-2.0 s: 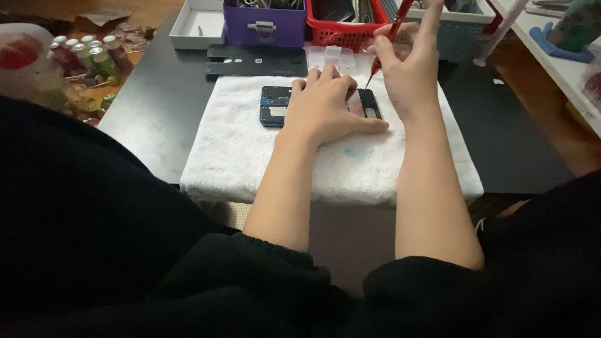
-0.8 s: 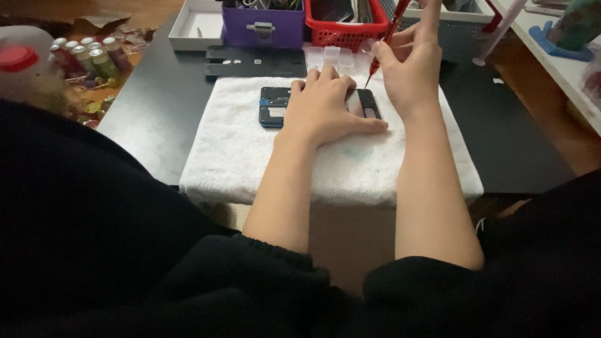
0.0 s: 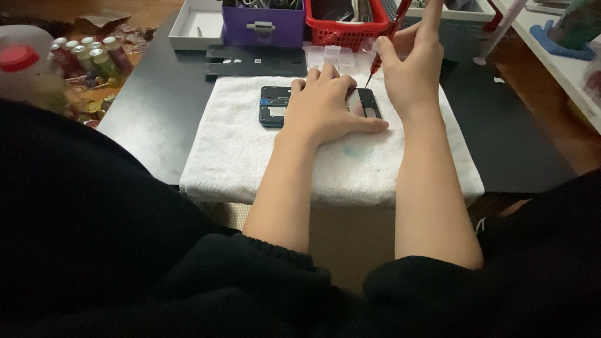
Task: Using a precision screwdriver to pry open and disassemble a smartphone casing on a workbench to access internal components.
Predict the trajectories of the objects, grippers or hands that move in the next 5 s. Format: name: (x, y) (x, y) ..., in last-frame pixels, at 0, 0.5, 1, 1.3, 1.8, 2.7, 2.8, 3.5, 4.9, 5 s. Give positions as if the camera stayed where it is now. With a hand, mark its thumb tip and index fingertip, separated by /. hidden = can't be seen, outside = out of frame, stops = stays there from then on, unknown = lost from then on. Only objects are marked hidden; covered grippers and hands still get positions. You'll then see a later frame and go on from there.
red precision screwdriver: (391, 34) (391, 34) (393, 35) (394, 36) (390, 36) (392, 36) (392, 36) (433, 34) (443, 41) (443, 40)
left hand: (387, 127)/(352, 93) (386, 128)/(351, 95) (385, 126)/(352, 91) (387, 127)/(352, 92) (386, 127)/(353, 91) (386, 115)/(354, 92) (380, 97)/(352, 100) (348, 84)/(365, 82) (339, 86)/(358, 85) (342, 73)/(364, 67)
right hand: (382, 36)/outside (377, 36)/outside (388, 38)/outside (381, 35)/outside (387, 38)/outside (395, 41)/outside (394, 41)/outside (437, 39)/(479, 3) (445, 50)/(485, 12) (440, 46)/(486, 13)

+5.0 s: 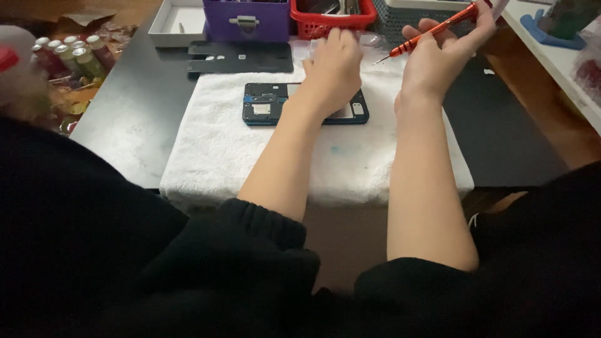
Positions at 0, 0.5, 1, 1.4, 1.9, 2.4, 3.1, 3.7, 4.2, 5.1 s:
red precision screwdriver: (430, 34) (427, 38) (426, 38) (425, 37) (425, 38) (409, 34) (393, 42) (392, 34) (384, 36) (371, 32)
left hand: (329, 70)/(351, 63) (353, 45)/(358, 28) (352, 47)/(360, 33) (354, 48)/(359, 32) (352, 47)/(358, 32) (346, 27)/(344, 30) (344, 132)/(329, 89) (349, 119)/(336, 81) (348, 121)/(336, 79) (366, 110)/(335, 90)
right hand: (427, 40)/(474, 5) (427, 41)/(477, 10) (429, 43)/(475, 7) (430, 44)/(472, 6) (427, 43)/(470, 8) (414, 32)/outside (396, 30)/outside (388, 29)/outside (382, 27)/(403, 6) (358, 35)/(376, 24)

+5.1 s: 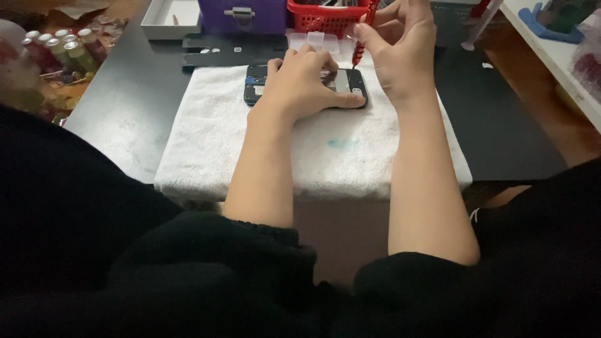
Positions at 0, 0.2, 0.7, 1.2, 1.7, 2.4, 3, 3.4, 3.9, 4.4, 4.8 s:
left hand: (364, 101)/(332, 82) (347, 71)/(332, 81) (327, 72)/(333, 74) stops
right hand: (356, 24)/(374, 13) (358, 25)/(370, 3) (360, 20)/outside (367, 20)/(378, 7) (370, 23)/outside (370, 19)/(380, 2) (359, 20)/(379, 10) (360, 19)/(368, 17) (363, 22)/(375, 14) (364, 23)/(374, 19) (373, 24)/outside

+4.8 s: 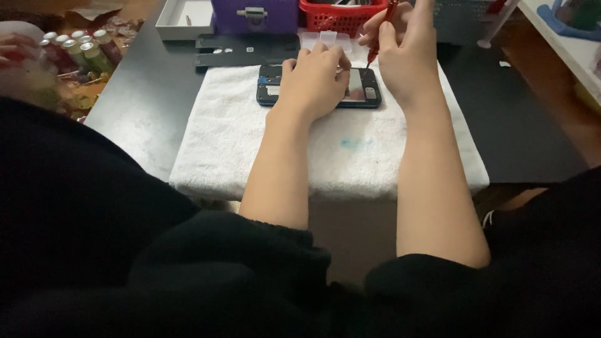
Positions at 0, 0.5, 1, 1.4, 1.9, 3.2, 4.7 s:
left hand: (342, 71)/(345, 69) (340, 72)/(344, 72) (343, 70)/(345, 69) (341, 71)/(345, 71) (341, 72)/(344, 70) (342, 71)/(345, 71) (356, 79)/(359, 78)
right hand: (388, 22)/outside (381, 19)/outside (393, 19)/outside (382, 19)/(396, 9) (378, 17)/(386, 9) (379, 20)/outside (379, 15)/(390, 5)

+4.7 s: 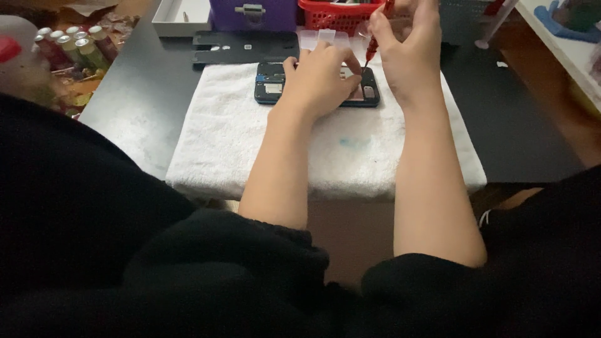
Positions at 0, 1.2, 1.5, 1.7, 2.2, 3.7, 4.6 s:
red precision screwdriver: (383, 22) (384, 22) (383, 21) (386, 21) (387, 15) (390, 14) (412, 16)
left hand: (355, 77)/(357, 76) (333, 79)/(351, 78) (336, 76)/(353, 75) (339, 82)/(352, 77) (337, 74)/(352, 78) (346, 73)/(356, 74) (343, 80)/(357, 77)
right hand: (378, 12)/(389, 2) (378, 19)/(396, 18) (383, 19)/(381, 11) (388, 23)/outside (379, 16)/outside (390, 18)/outside (423, 7)/outside

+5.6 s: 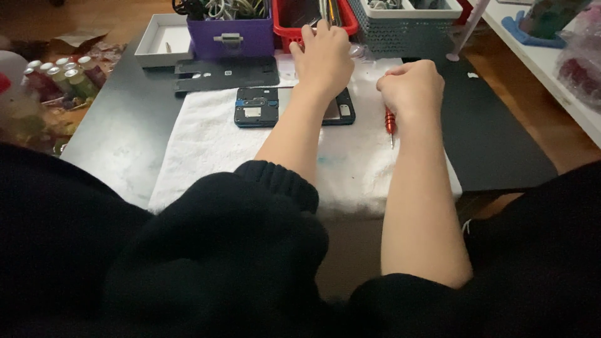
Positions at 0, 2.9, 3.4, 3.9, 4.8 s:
red precision screwdriver: (389, 105) (390, 107) (390, 107) (390, 107) (394, 52)

